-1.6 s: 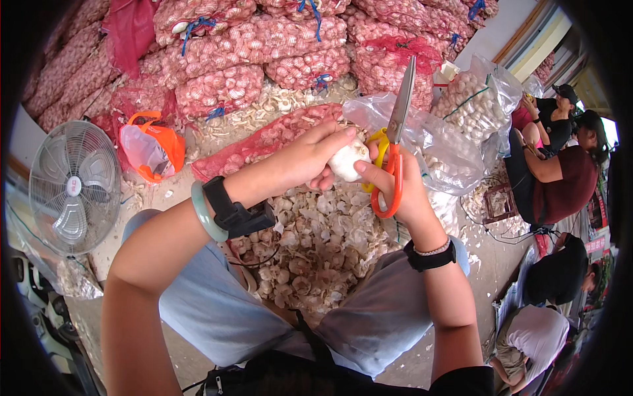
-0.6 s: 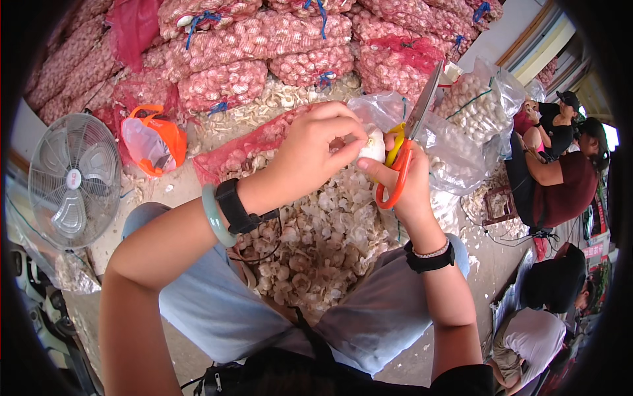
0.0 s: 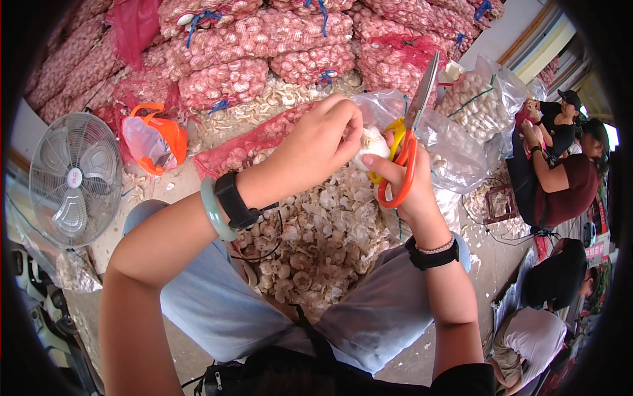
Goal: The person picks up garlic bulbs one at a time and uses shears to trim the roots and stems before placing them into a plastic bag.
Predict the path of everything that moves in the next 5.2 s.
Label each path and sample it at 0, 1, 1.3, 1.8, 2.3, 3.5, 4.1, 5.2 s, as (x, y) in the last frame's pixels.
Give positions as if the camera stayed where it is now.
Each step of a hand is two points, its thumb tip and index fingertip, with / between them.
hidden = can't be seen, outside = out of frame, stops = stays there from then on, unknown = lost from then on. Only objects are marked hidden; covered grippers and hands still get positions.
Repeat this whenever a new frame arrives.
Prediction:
scissors with orange and yellow handles: (409, 130) (417, 132) (426, 133) (422, 137) (429, 129) (417, 147) (399, 170) (371, 167)
white garlic bulb: (371, 148) (368, 144) (373, 144) (365, 158) (383, 161) (379, 175) (362, 194) (353, 194)
left hand: (353, 134)/(353, 126) (372, 141)/(349, 165) (372, 138)/(354, 162) (370, 147)/(362, 171) (379, 148)/(363, 175) (371, 203)/(351, 164) (373, 206)/(351, 200) (354, 178)/(350, 175)
right hand: (365, 160)/(383, 142) (366, 161)/(391, 144) (371, 164)/(396, 144) (368, 178)/(389, 154) (400, 151)/(386, 132) (405, 156)/(384, 157) (381, 172)/(361, 194) (348, 201)/(352, 181)

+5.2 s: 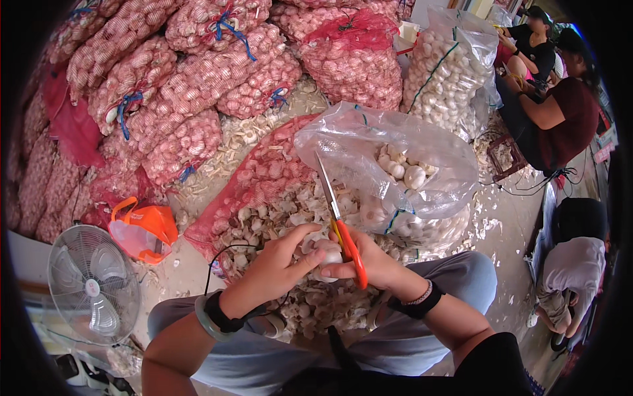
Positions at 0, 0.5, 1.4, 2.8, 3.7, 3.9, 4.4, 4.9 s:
scissors with orange and yellow handles: (338, 222) (329, 210) (331, 214) (339, 219) (417, 133) (412, 135) (408, 161) (421, 169)
white garlic bulb: (325, 260) (312, 250) (316, 257) (302, 256) hidden hidden hidden hidden
left hand: (319, 247)/(318, 238) (314, 242)/(313, 232) (307, 243)/(304, 239) (295, 239)/(293, 239) (270, 244)/(252, 245) (269, 249)/(247, 249) (226, 241)/(209, 239) (216, 234)/(205, 232)
right hand: (321, 274)/(323, 241) (312, 256)/(318, 238) (322, 245)/(320, 240) (307, 268)/(319, 242) (411, 146)/(427, 135) (416, 148)/(427, 137) (409, 178)/(422, 155) (419, 187)/(430, 160)

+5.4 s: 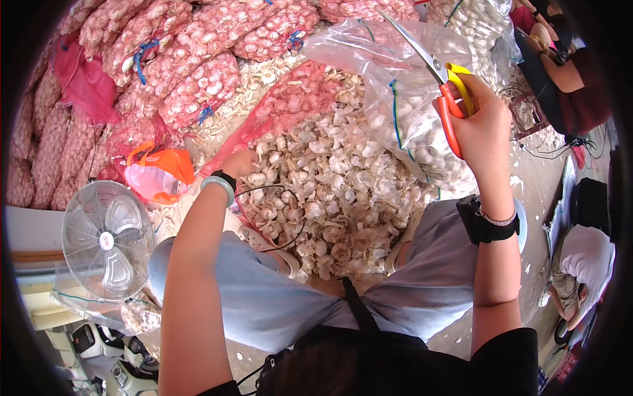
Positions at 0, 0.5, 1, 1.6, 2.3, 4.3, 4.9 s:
scissors with orange and yellow handles: (442, 79) (455, 80) (395, 107) (363, 138) (374, 133) (366, 135) (366, 132)
small white garlic bulb: hidden hidden (281, 137) (303, 103) (331, 120) (322, 115) (319, 113)
left hand: (251, 166)/(252, 162) (275, 160)/(277, 154) (279, 130)/(286, 131) (291, 108)/(299, 101) (324, 117)/(328, 107) (313, 120)/(319, 103) (307, 113)/(317, 100)
right hand: (437, 94)/(449, 72) (450, 95)/(459, 75) (397, 126)/(411, 107) (353, 167)/(382, 132) (355, 159)/(390, 134) (354, 163)/(384, 134) (353, 156)/(381, 130)

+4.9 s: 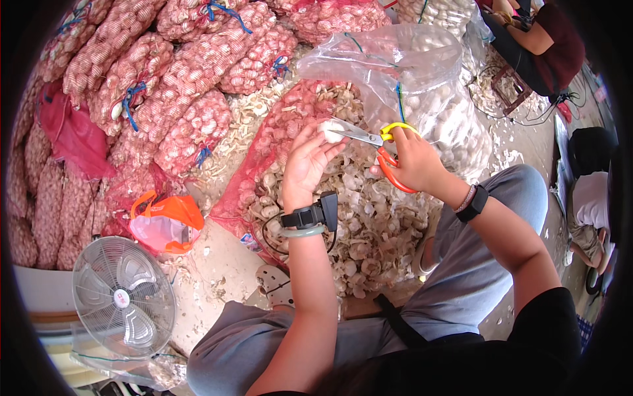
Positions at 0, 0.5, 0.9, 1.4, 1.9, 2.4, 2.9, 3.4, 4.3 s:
scissors with orange and yellow handles: (381, 141) (380, 143) (380, 140) (384, 138) (385, 137) (383, 137) (394, 127) (413, 109) (406, 100)
small white garlic bulb: (332, 131) (326, 141) (323, 141) (322, 130) (319, 135) (322, 144) (355, 136) (378, 138) (380, 128)
left hand: (321, 132)/(327, 118) (318, 133)/(324, 127) (333, 141)/(328, 127) (330, 128)/(329, 118) (306, 120)/(320, 127) (299, 123)/(312, 124) (367, 146)/(354, 119) (378, 147)/(379, 125) (386, 146)/(378, 116)
right hand: (374, 166)/(394, 136) (375, 167)/(397, 138) (378, 162)/(396, 136) (379, 161)/(396, 135) (382, 156)/(396, 133) (378, 159)/(396, 134) (376, 149)/(393, 134) (387, 139)/(392, 126) (382, 142)/(393, 123)

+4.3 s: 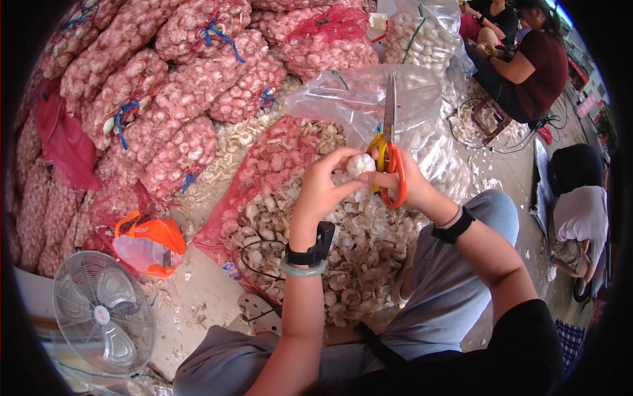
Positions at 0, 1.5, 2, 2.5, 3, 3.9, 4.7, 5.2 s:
scissors with orange and yellow handles: (387, 140) (424, 127) (413, 134) (391, 150) (374, 161) (363, 171) stops
large white garlic bulb: hidden hidden hidden (296, 179) (288, 171) (321, 170) (309, 164) (310, 163)
left hand: (366, 183)/(360, 155) (318, 221)/(319, 221) (340, 219)/(326, 203) (302, 185)/(292, 164) (265, 162)/(283, 149) (289, 152)/(322, 156) (277, 156)/(309, 148) (291, 164)/(298, 149)
right hand: (363, 180)/(373, 162) (395, 148)/(406, 143) (387, 158)/(399, 152) (374, 175)/(383, 166) (364, 186)/(375, 173) (358, 193)/(376, 168) (356, 193)/(375, 161) (356, 190)/(376, 175)

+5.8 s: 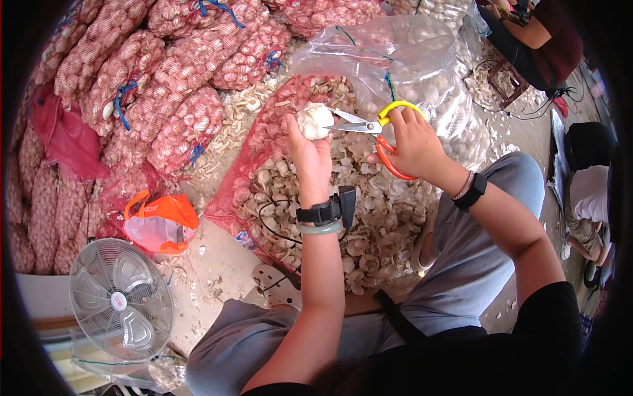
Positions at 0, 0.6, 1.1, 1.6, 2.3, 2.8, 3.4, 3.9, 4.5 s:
scissors with orange and yellow handles: (378, 128) (376, 128) (381, 116) (382, 124) (389, 105) (407, 98) (404, 99) (410, 98) (413, 97)
large white garlic bulb: (315, 121) (312, 121) (335, 130) (357, 144) (360, 142) (371, 131) (366, 138) (369, 131) (369, 133)
left hand: (285, 117)/(306, 105) (293, 114)/(308, 105) (312, 110)/(330, 116) (348, 118)/(356, 127) (355, 115)/(353, 114) (364, 137)/(360, 122) (319, 115)/(314, 115) (351, 122)/(348, 131) (366, 126)/(371, 134)
right hand: (373, 155)/(393, 115) (371, 151)/(394, 128) (373, 135)/(393, 125) (375, 139)/(380, 125) (369, 140)/(381, 131) (378, 127)/(393, 122) (375, 138)/(392, 125) (378, 139)/(391, 119) (384, 137)/(392, 118)

